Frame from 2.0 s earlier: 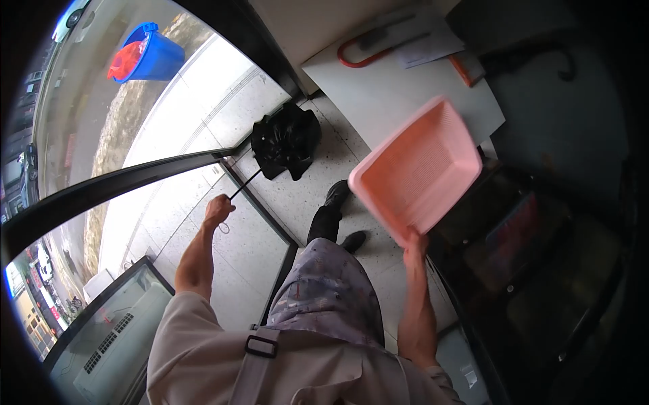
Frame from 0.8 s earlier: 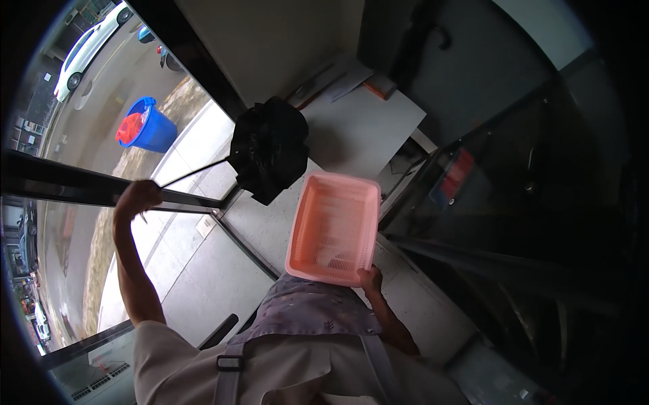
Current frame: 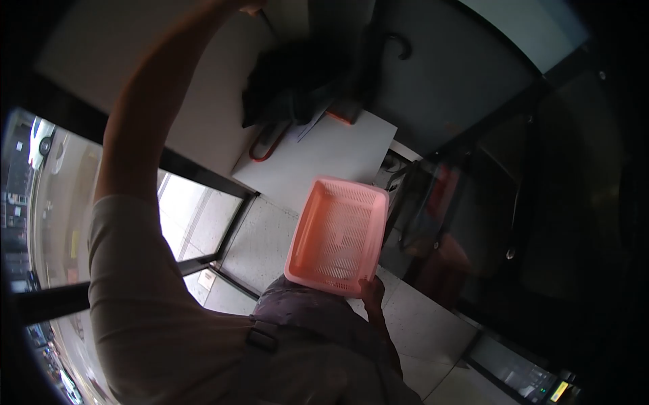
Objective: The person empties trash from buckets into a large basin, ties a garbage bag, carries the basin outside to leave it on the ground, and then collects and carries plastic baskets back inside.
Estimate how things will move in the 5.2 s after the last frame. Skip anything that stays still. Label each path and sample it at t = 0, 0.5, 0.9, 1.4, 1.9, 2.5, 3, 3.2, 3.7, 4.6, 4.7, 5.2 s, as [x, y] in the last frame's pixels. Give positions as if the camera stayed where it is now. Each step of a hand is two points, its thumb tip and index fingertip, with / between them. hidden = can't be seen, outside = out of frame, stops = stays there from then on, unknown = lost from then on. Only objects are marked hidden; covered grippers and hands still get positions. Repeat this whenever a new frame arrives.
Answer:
black umbrella: [289, 81] [301, 83] [307, 81] [307, 81] [307, 81] [307, 81] hidden hidden hidden hidden hidden hidden
stack of pink plastic baskets: [338, 236] [338, 234] [323, 232] [323, 255] [319, 270] [405, 323] [410, 386] [417, 404] outside outside outside outside
left hand: [255, 11]/[253, 3] [291, 18]/[304, 6] [303, 111]/[307, 90] [288, 252]/[282, 243] [292, 250]/[286, 249] [393, 298]/[389, 295] [414, 366]/[416, 362] [416, 385]/[417, 383] outside outside outside outside
right hand: [361, 280]/[365, 277] [355, 285]/[357, 283] [338, 281]/[340, 280] [335, 301]/[335, 302] [342, 303]/[336, 305] [390, 360]/[390, 358] [377, 404]/[374, 402] outside outside outside outside outside

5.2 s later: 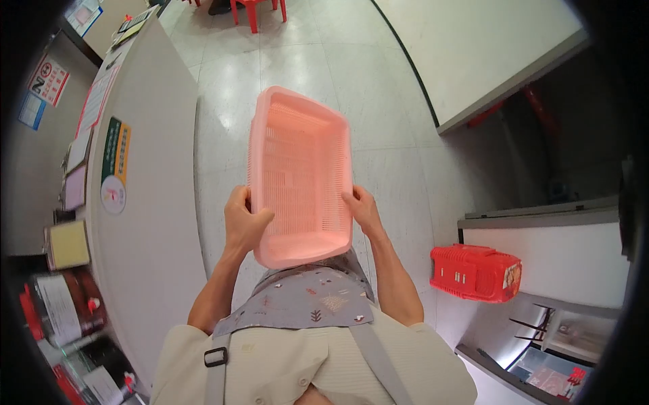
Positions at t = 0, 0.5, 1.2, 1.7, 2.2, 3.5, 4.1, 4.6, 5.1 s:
stack of pink plastic baskets: [301, 179] [311, 83] outside outside outside outside outside outside outside
left hand: [264, 209]/[253, 205] [278, 98]/[269, 92] [294, 5]/[290, 4] outside outside outside outside outside outside
right hand: [345, 192]/[345, 192] [354, 82]/[353, 92] [358, 33]/[356, 36] [340, 6]/[338, 9] outside outside outside outside outside

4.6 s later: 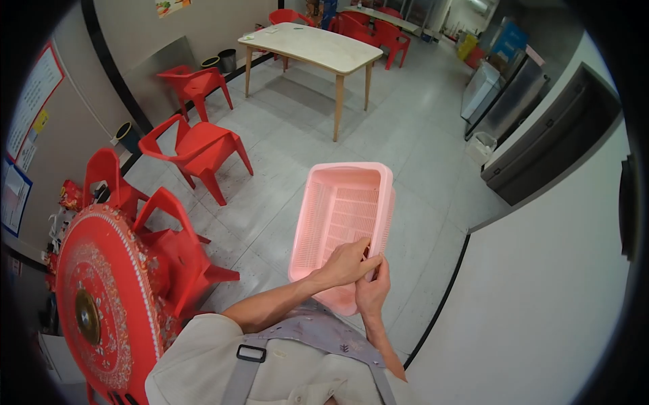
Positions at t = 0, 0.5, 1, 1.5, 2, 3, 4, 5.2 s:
stack of pink plastic baskets: [342, 229] [405, 163] [409, 134] [418, 105] [431, 92] [442, 67] [439, 56] [439, 44]
left hand: [379, 257]/[372, 249] [386, 150]/[377, 135] [379, 133]/[375, 135] [392, 109]/[389, 108] [411, 93]/[408, 93] [426, 71]/[424, 72] [427, 58]/[426, 59] [430, 45]/[430, 46]
right hand: [358, 265]/[370, 253] [424, 197]/[433, 188] [443, 143]/[438, 142] [443, 106]/[440, 106] [450, 93]/[449, 93] [456, 67]/[456, 67] [450, 55]/[450, 57] [448, 44]/[448, 46]

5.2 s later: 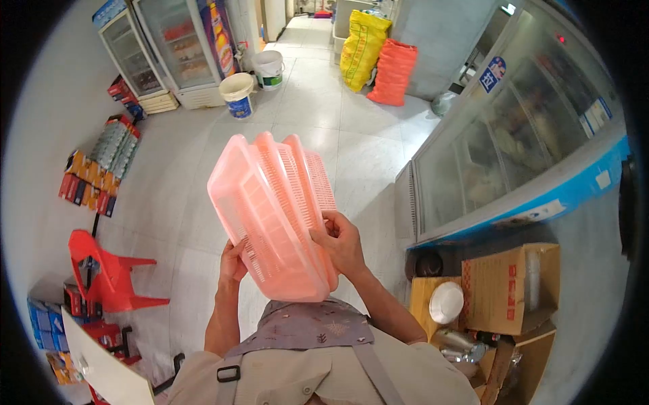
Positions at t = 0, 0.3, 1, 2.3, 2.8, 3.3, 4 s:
stack of pink plastic baskets: [274, 217] [295, 160] [346, 99] [429, 92] [446, 99] [464, 113] [483, 125]
left hand: [244, 240]/[248, 231] [260, 184]/[264, 176] [313, 112]/[314, 109] [381, 70]/[386, 72] [424, 93]/[426, 95] [442, 105]/[444, 108] [466, 126]/[467, 132]
right hand: [312, 231]/[317, 218] [330, 168]/[336, 160] [395, 101]/[387, 104] [446, 101]/[448, 105] [464, 106]/[463, 108] [480, 116]/[477, 120] [494, 110]/[494, 117]

